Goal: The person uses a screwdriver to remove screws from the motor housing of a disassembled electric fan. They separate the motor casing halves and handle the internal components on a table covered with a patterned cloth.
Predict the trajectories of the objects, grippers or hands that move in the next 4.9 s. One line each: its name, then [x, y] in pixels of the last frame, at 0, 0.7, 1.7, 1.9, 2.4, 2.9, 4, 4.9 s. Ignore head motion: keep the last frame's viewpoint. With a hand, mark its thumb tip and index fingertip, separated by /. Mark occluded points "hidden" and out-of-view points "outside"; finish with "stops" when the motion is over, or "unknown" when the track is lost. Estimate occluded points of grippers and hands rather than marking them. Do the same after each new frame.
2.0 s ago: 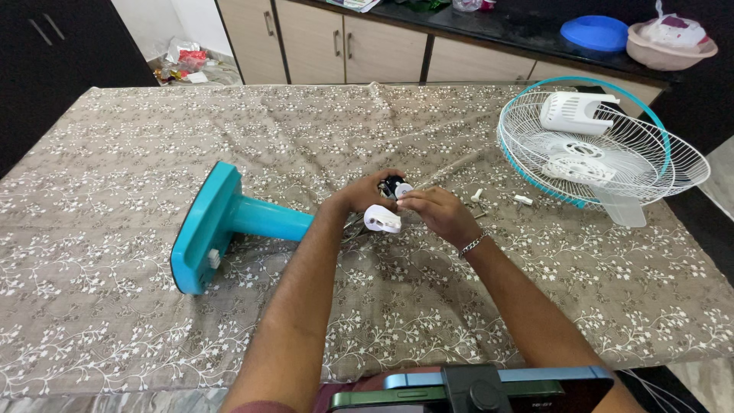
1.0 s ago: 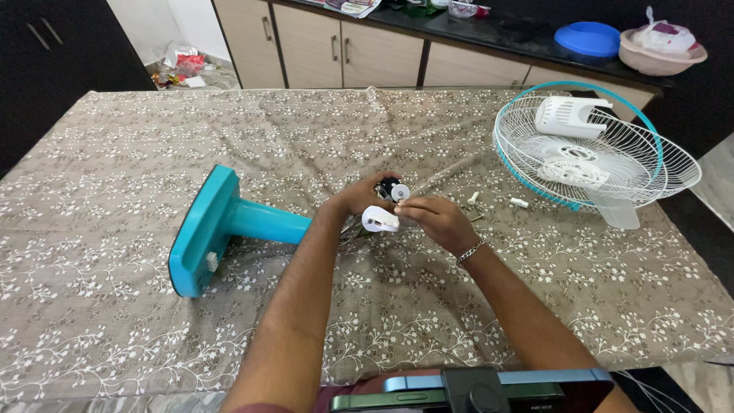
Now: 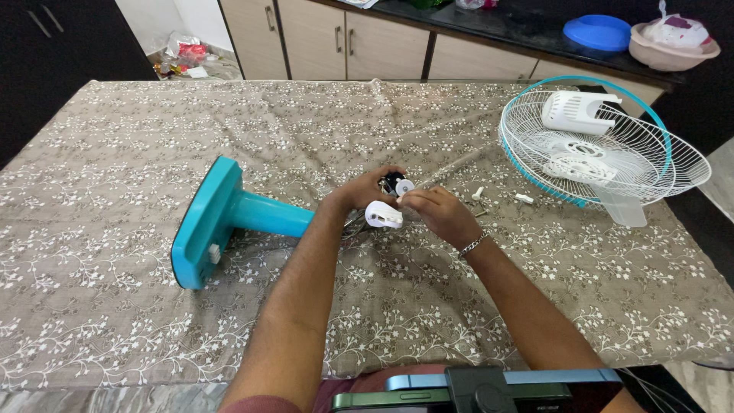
fan motor with white bracket: [391, 188] [389, 188] [398, 197] [402, 203] [405, 206] [402, 217] [401, 219] [393, 221]
left hand: [394, 208]/[401, 174] [393, 206]/[400, 174] [400, 225]/[410, 185] [402, 234]/[418, 191] [415, 229]/[424, 184] [343, 215]/[339, 189] [348, 169]/[343, 161] [291, 203]/[275, 202]
right hand: [410, 209]/[403, 202] [411, 208]/[405, 202] [497, 215]/[501, 205] [501, 217]/[507, 207] [511, 208]/[569, 196] [445, 214]/[466, 176] [407, 236]/[429, 193] [376, 224]/[384, 197]

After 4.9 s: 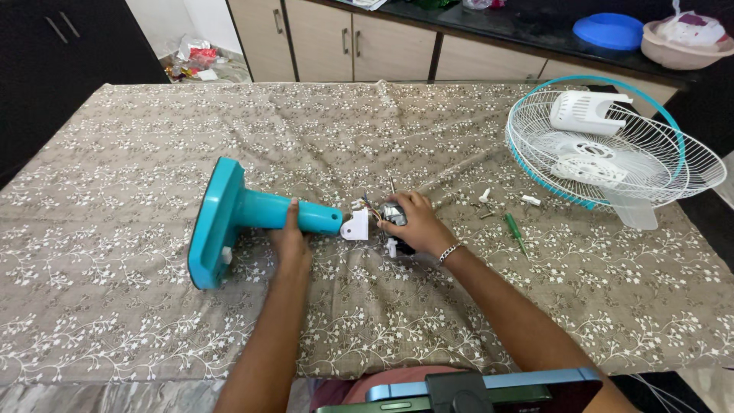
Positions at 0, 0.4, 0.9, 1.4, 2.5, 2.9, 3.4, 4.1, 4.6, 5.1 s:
fan motor with white bracket: [397, 224] [402, 223] [403, 221] [399, 222] [398, 227] [400, 225] [402, 227] [404, 221] [403, 209] [398, 202]
left hand: [296, 205]/[280, 205] [298, 202]/[283, 201] [301, 203]/[291, 195] [290, 203]/[259, 205] [348, 223]/[351, 214] [350, 208]/[353, 199] [344, 190]/[348, 182] [402, 255]/[406, 197] [407, 236]/[402, 177] [411, 229]/[395, 202]
right hand: [380, 227]/[389, 200] [386, 223]/[394, 199] [389, 221]/[400, 197] [385, 224]/[395, 198] [383, 239]/[387, 207] [380, 231]/[387, 207] [421, 183]/[413, 190] [426, 221]/[420, 213] [418, 229]/[420, 198] [414, 223]/[419, 205]

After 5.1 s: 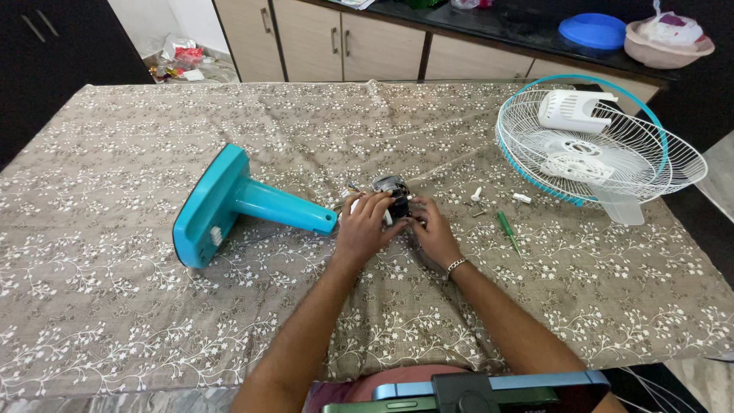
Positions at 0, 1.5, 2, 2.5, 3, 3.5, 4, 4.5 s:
left hand: [406, 224]/[389, 198] [391, 221]/[378, 196] [393, 224]/[380, 197] [391, 222]/[377, 198] [392, 226]/[378, 199] [383, 226]/[377, 183] [373, 218]/[375, 180] [374, 217]/[374, 183]
right hand: [408, 218]/[413, 201] [410, 216]/[410, 215] [410, 216]/[412, 215] [415, 207]/[416, 207] [408, 193]/[410, 192] stops

